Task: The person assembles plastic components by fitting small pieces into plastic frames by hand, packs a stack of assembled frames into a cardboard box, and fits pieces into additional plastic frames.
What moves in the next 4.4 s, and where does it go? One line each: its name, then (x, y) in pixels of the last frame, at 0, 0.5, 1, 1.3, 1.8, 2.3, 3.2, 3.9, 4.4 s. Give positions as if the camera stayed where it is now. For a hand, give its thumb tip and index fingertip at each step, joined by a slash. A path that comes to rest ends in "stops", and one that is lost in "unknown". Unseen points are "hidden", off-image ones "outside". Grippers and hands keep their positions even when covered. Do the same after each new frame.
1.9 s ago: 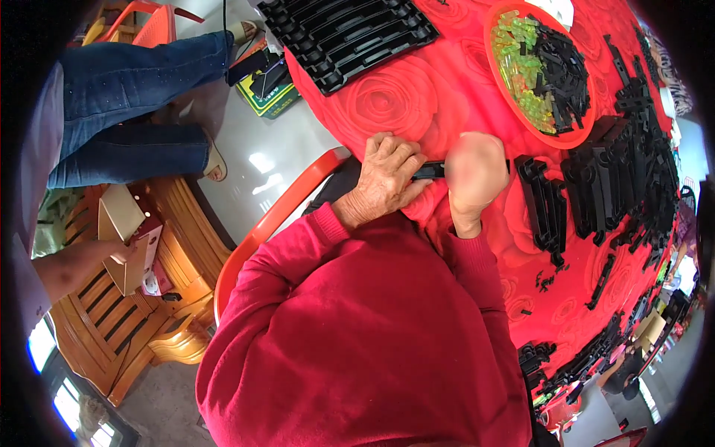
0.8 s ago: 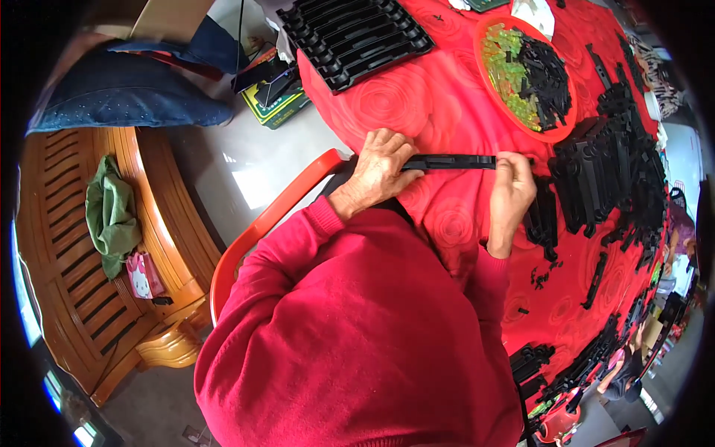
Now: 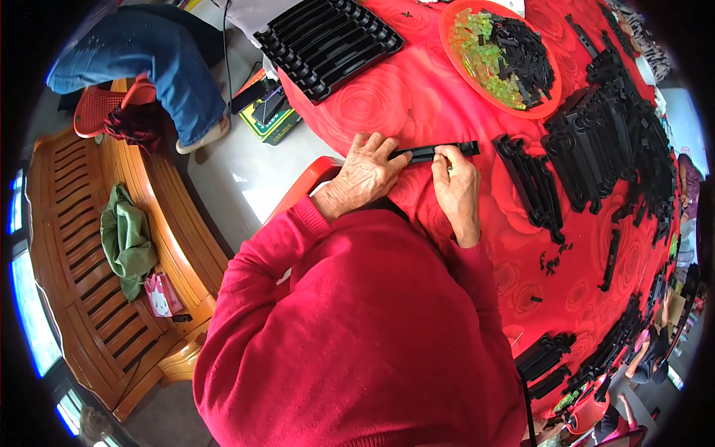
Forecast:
long black plastic frame: (429, 153) (425, 151) (429, 150) (436, 147) (411, 141) (412, 138) (411, 148) stops
left hand: (397, 172)/(408, 155) (396, 173)/(407, 154) (407, 168)/(419, 151) (403, 163)/(417, 149) (394, 145)/(392, 136) (395, 146)/(387, 142) (390, 177)/(405, 154) stops
right hand: (438, 154)/(438, 149) (430, 147)/(440, 150) (440, 147)/(446, 146) (460, 155)/(461, 132) (411, 180)/(430, 174) (425, 179)/(424, 184) (471, 98)/(448, 99) (464, 100)/(443, 104) (466, 102)/(445, 104)

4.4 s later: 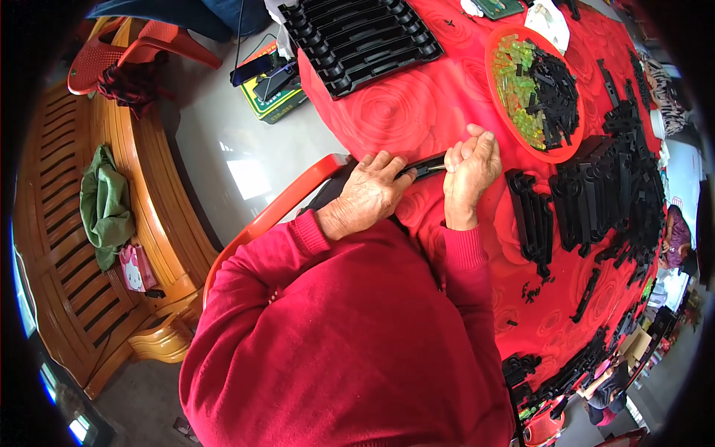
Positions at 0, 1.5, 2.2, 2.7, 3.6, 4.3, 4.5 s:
right hand: (492, 131)/(470, 128) (476, 142)/(453, 141) (501, 134)/(479, 130) (501, 136)/(480, 132) (489, 129)/(469, 130) (499, 133)/(480, 130) (494, 126)/(474, 125)

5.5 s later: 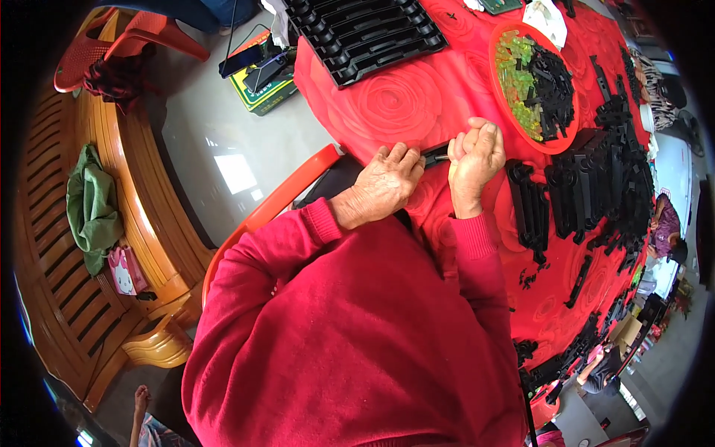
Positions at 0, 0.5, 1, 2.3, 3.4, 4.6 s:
long black plastic frame: (432, 155) (433, 157) (430, 155) (498, 190) (464, 212) (465, 205)
thin metal rod tool: (445, 158) (462, 152) (441, 157) hidden hidden hidden
left hand: (406, 182)/(419, 158) (407, 180)/(419, 157) (407, 183)/(419, 158) (446, 194)/(460, 180) (427, 195)/(451, 183) (433, 180)/(429, 165)
right hand: (493, 122)/(471, 122) (517, 124)/(495, 121) (488, 123)/(465, 124) (484, 194)/(476, 189) (447, 181)/(451, 182) (462, 202)/(466, 203)

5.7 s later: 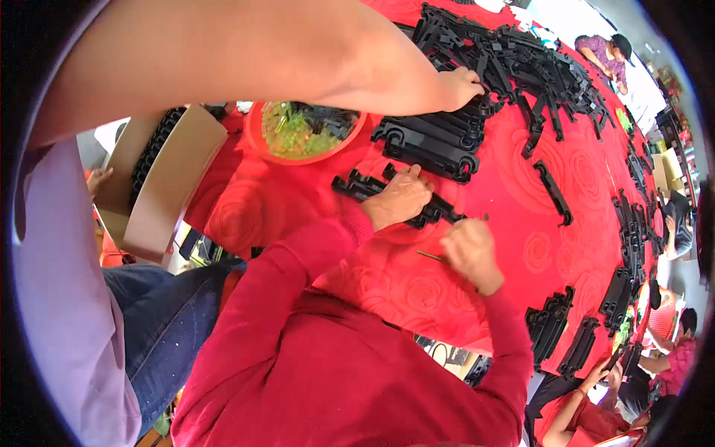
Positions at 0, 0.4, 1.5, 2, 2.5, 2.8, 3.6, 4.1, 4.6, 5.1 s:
large stack of black frames: (436, 131) (436, 131) (440, 117) (440, 121) (440, 141) (439, 146) (440, 165) (445, 171) (455, 158) (478, 136)
left hand: (424, 198)/(422, 192) (412, 203)/(410, 198) (423, 144)/(422, 158) (425, 138)/(429, 143) (407, 145)/(409, 153) (402, 139)/(408, 147) (388, 141)/(406, 149) (392, 139)/(410, 150) (400, 115)/(419, 130) (432, 83)/(449, 101)
right hand: (444, 237)/(450, 235) (519, 153)/(515, 161) (447, 61)/(450, 75) (439, 79)/(449, 94) (462, 103)/(451, 116) (475, 112)/(461, 121) (496, 141)/(478, 146) (503, 151)/(482, 156) (508, 145)/(493, 141) (538, 132)/(523, 127)

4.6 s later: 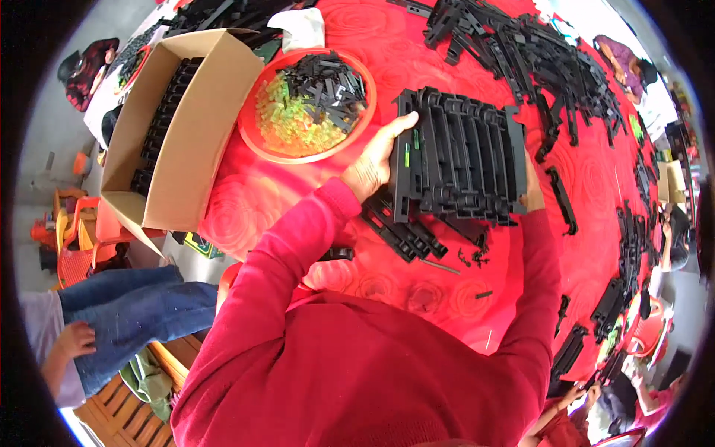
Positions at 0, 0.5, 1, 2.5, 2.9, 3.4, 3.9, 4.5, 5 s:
large stack of black frames: (460, 156) (488, 135) (467, 100) (145, 136) stops
small stack of black frames: (467, 228) (467, 228) (467, 228) (467, 228) (467, 228) (467, 228) (462, 169) (283, 73) (111, 176)
left hand: (405, 112)/(425, 128) (445, 79)/(461, 99) (403, 44)/(426, 66) (132, 161)/(143, 159) (124, 155)/(125, 153) (412, 128)/(402, 137) (457, 155)/(444, 151) (341, 49)/(312, 52) (115, 146)/(122, 147)
right hand: (517, 144)/(501, 137) (551, 134)/(534, 126) (526, 92)/(503, 84) (145, 30)/(160, 23) (504, 102)/(511, 102) (492, 182)/(496, 182) (469, 142)/(459, 146) (385, 5)/(369, 15) (106, 140)/(117, 131)

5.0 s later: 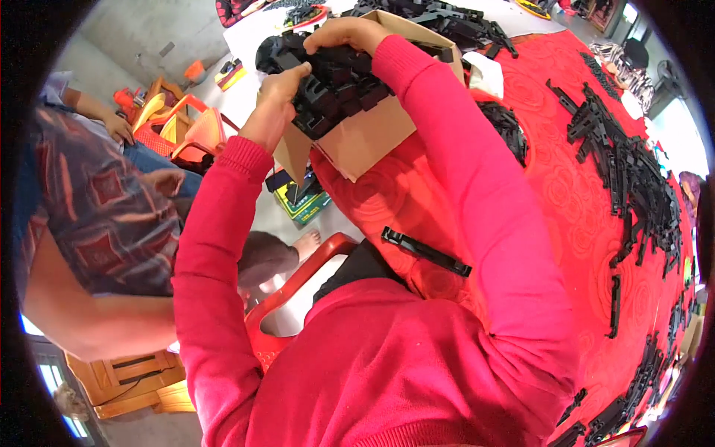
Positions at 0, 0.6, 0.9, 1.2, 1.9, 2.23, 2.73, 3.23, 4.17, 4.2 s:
thin metal rod tool: (521, 314) (521, 314) (521, 314) (521, 314) (521, 314) (521, 314) (519, 311) (524, 311) (466, 259) (465, 257)
small stack of black frames: (318, 78) (337, 67) (328, 65) (331, 77) (331, 77) (331, 77) (331, 77) hidden hidden hidden
left hand: (308, 61)/(308, 67) (305, 84)/(303, 100) (292, 73)/(291, 86) (292, 60)/(272, 67) (416, 257)/(426, 235) (407, 253)/(416, 222) (409, 257)/(416, 241) (407, 254)/(411, 243) (406, 257)/(422, 249) (406, 257)/(422, 249)
right hand: (305, 49)/(315, 51) (366, 26)/(373, 22) (377, 5)/(382, 11) (498, 153)/(495, 151) (496, 293)/(494, 292) (487, 273)/(491, 267) (517, 320)/(525, 313) (523, 318)/(526, 315) (500, 245)/(484, 236) (501, 244)/(483, 234)

